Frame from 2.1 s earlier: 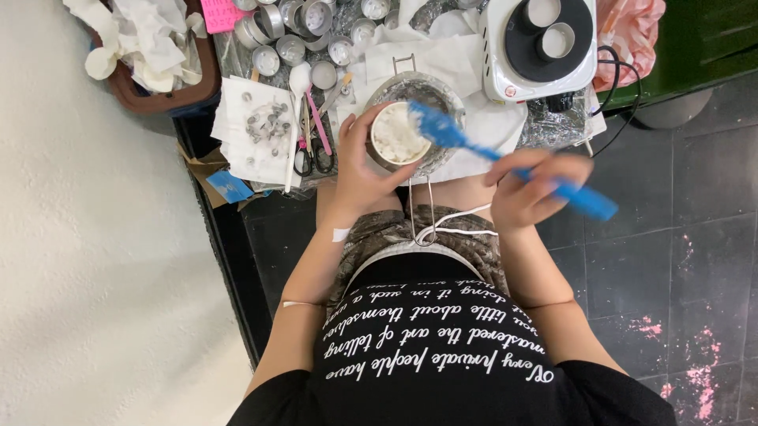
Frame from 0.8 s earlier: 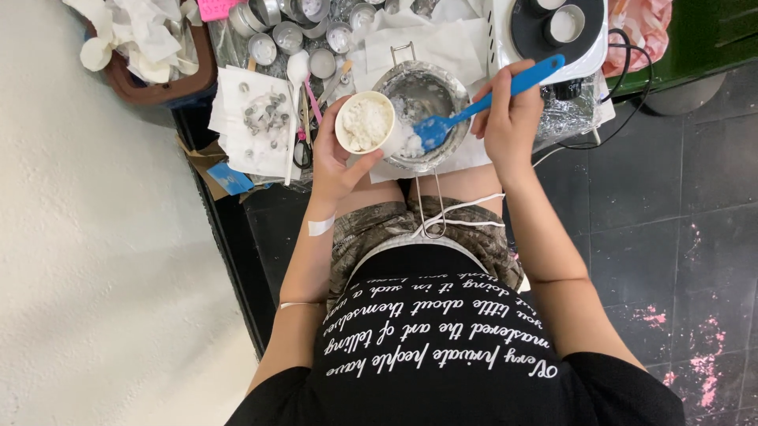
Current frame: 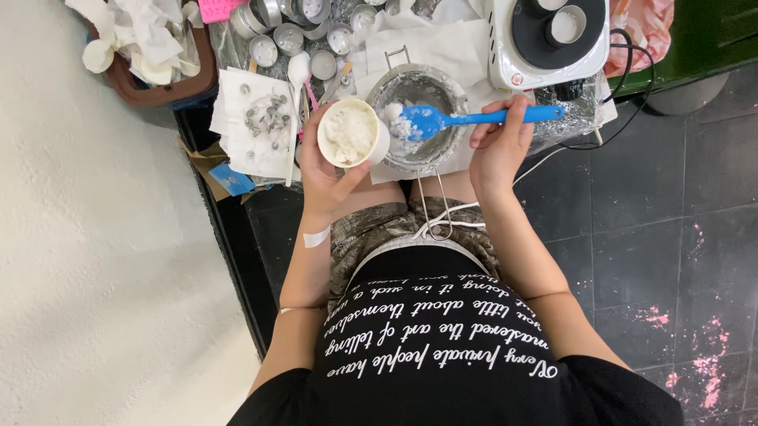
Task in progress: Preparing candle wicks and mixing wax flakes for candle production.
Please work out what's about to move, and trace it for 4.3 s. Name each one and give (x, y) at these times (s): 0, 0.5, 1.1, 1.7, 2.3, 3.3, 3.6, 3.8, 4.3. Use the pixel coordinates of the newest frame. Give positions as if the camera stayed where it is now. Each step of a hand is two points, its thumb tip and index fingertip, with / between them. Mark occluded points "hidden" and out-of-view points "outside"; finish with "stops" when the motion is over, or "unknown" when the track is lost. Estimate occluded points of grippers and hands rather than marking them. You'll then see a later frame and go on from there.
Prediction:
paper cup of white wax: (351, 133) (390, 130) (404, 125) (381, 118) (375, 116) (382, 156) (384, 158) (386, 158) (395, 160)
blue silicone spatula: (476, 118) (526, 118) (479, 171) (456, 110) (466, 122) (471, 111) (505, 67) (493, 52) (485, 37)
left hand: (369, 162)/(333, 105) (407, 159)/(372, 103) (421, 154)/(388, 94) (401, 149)/(364, 92) (389, 152)/(358, 87) (397, 188)/(375, 122) (399, 190)/(378, 124) (400, 190)/(380, 125) (408, 191)/(396, 127)
right hand: (523, 102)/(509, 102) (588, 106)/(564, 105) (491, 197)/(494, 179) (462, 109)/(467, 108) (466, 119)/(470, 120) (483, 118)/(482, 108) (529, 54)/(519, 56) (518, 31)/(507, 35) (506, 12)/(494, 25)

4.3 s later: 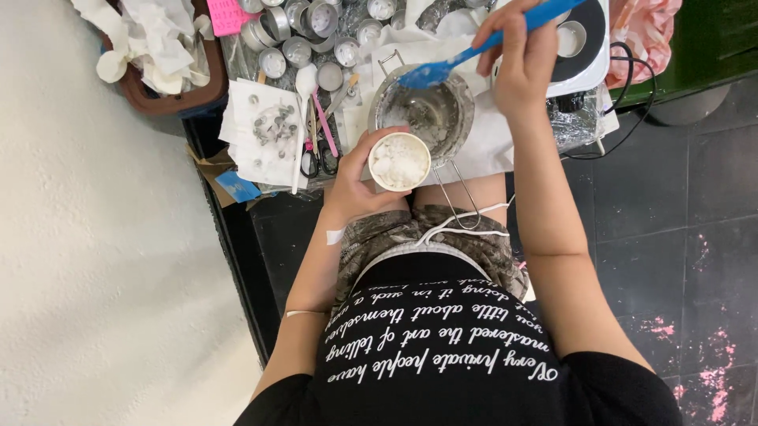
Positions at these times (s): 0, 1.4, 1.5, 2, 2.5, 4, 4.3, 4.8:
paper cup of white wax: (399, 162) (395, 157) (396, 156) (394, 155) (386, 149) (406, 127) (392, 128) (367, 131)
blue silicone spatula: (488, 43) (530, 83) (532, 97) (549, 110) (483, 74) (506, 168) (544, 133) (468, 125)
left hand: (412, 192)/(400, 129) (406, 190)/(392, 126) (407, 189)/(393, 124) (404, 187)/(387, 122) (397, 184)/(379, 116) (423, 160)/(392, 98) (410, 156)/(375, 99) (384, 159)/(353, 104)
right hand: (509, 19)/(497, 31) (553, 92)/(547, 77) (549, 97)/(542, 86) (591, 112)/(576, 101) (485, 49)/(486, 62) (527, 201)/(535, 176) (601, 144)/(583, 137) (471, 120)/(477, 116)

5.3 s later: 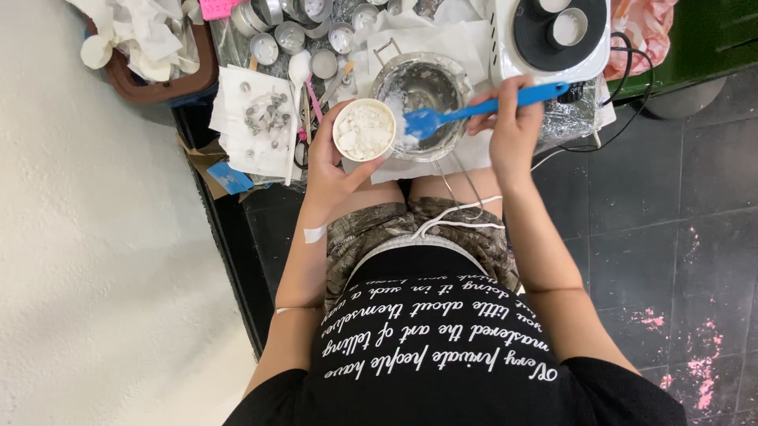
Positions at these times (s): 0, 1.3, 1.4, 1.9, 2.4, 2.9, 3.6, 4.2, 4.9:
paper cup of white wax: (365, 130) (398, 116) (388, 113) (376, 113) (376, 113) (379, 116) (394, 130) (391, 125) (400, 115)
blue silicone spatula: (483, 108) (538, 115) (501, 96) (482, 96) (458, 96) (473, 79) (494, 125) (542, 105) (539, 128)
left hand: (382, 159)/(352, 102) (416, 146)/(383, 86) (407, 145)/(374, 85) (388, 144)/(364, 83) (387, 146)/(363, 84) (391, 151)/(368, 88) (409, 168)/(386, 99) (407, 155)/(372, 96) (419, 144)/(384, 84)
right hand: (506, 81)/(497, 94) (569, 125)/(564, 112) (513, 94)/(518, 90) (492, 88)/(489, 95) (467, 87)/(466, 97) (465, 67)/(473, 68) (518, 103)/(516, 104) (600, 97)/(589, 91) (575, 143)/(577, 128)

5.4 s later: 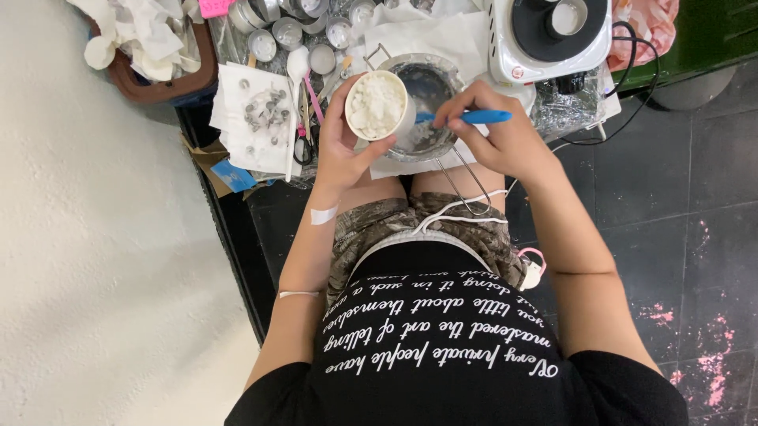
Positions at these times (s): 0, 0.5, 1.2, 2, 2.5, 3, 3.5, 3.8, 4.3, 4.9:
paper cup of white wax: (379, 106) (384, 110) (376, 100) (388, 98) (413, 97) (418, 101) (372, 95) (397, 104) (414, 103) (400, 96)
blue silicone spatula: (456, 117) (478, 106) (470, 89) (472, 85) (504, 111) (495, 128) (496, 115) (547, 106) (503, 141) (474, 114)
left hand: (394, 142)/(362, 77) (398, 147)/(369, 78) (389, 132)/(359, 72) (404, 134)/(370, 71) (433, 131)/(394, 66) (437, 136)/(400, 70) (397, 126)/(349, 69) (416, 131)/(373, 77) (435, 133)/(397, 75) (421, 127)/(384, 67)
right hand: (454, 114)/(462, 108) (474, 110)/(474, 111) (476, 85)/(471, 92) (473, 70)/(476, 75) (521, 84)/(514, 90) (518, 111)/(507, 115) (544, 100)/(532, 103) (608, 103)/(579, 103) (530, 167)/(536, 142) (470, 111)/(475, 110)

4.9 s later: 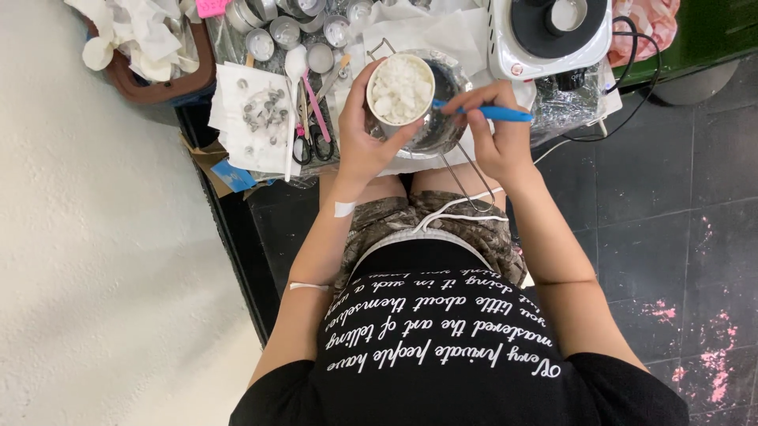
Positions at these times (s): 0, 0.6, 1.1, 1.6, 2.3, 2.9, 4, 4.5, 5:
paper cup of white wax: (400, 91) (420, 93) (437, 95) (430, 103) (401, 103) (409, 102) (404, 96) (428, 107) (423, 102)
blue silicone spatula: (476, 110) (514, 106) (504, 124) (495, 119) (543, 106) (487, 151) (496, 112) (508, 119) (500, 126)
left hand: (422, 124)/(384, 61) (440, 125)/(400, 62) (457, 127)/(419, 63) (448, 133)/(411, 71) (422, 132)/(380, 75) (427, 131)/(389, 73) (423, 131)/(384, 66) (445, 138)/(407, 74) (442, 134)/(404, 70)
right hand: (472, 106)/(477, 105) (528, 84)/(522, 89) (535, 105)/(522, 105) (533, 99)/(519, 104) (606, 105)/(581, 100) (518, 190)/(514, 160) (504, 98)/(493, 106) (539, 94)/(535, 86) (538, 100)/(531, 94)

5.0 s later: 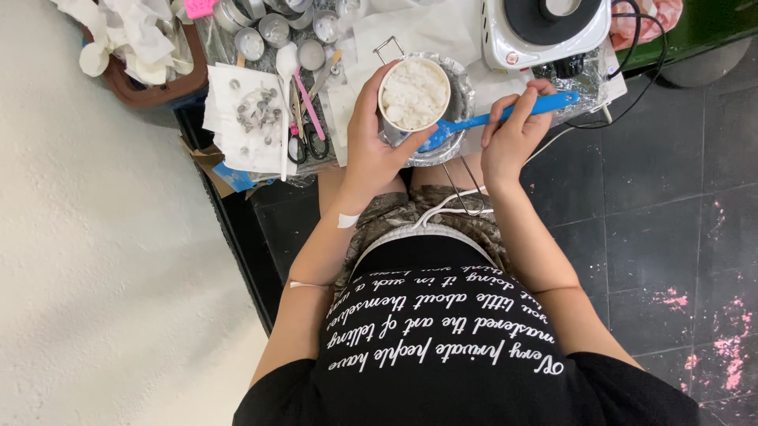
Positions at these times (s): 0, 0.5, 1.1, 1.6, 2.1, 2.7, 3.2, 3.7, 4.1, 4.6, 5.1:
paper cup of white wax: (413, 96) (389, 92) (396, 104) (366, 109) (317, 127) (314, 121) (408, 94) (414, 98) (419, 101) hidden hidden
blue silicone spatula: (495, 117) (485, 111) (503, 135) (546, 120) (453, 161) (469, 175) (557, 131) (449, 134) (452, 153) (459, 120) (511, 77)
steel melting pot with wire handle: (424, 108) (424, 108) (424, 108) (424, 108) (404, 111) (397, 114) (473, 40) (363, 51) (347, 58) (386, 68) (400, 85)
left hand: (435, 128)/(392, 64) (409, 128)/(370, 64) (416, 134)/(376, 73) (391, 138)/(346, 81) (348, 144)/(291, 104) (345, 136)/(291, 102) (429, 119)/(392, 67) (413, 160)/(429, 137) (385, 135)/(399, 139) (402, 148)/(404, 160) (410, 159)/(400, 174)
right hand: (533, 89)/(527, 83) (537, 89)/(525, 85) (549, 146)/(567, 122) (635, 141)/(605, 139) (424, 210)/(445, 200) (456, 213)/(454, 209) (518, 160)/(522, 184) (422, 174)/(426, 181) (432, 214)/(448, 194) (469, 163)/(495, 135) (536, 93)/(536, 63)

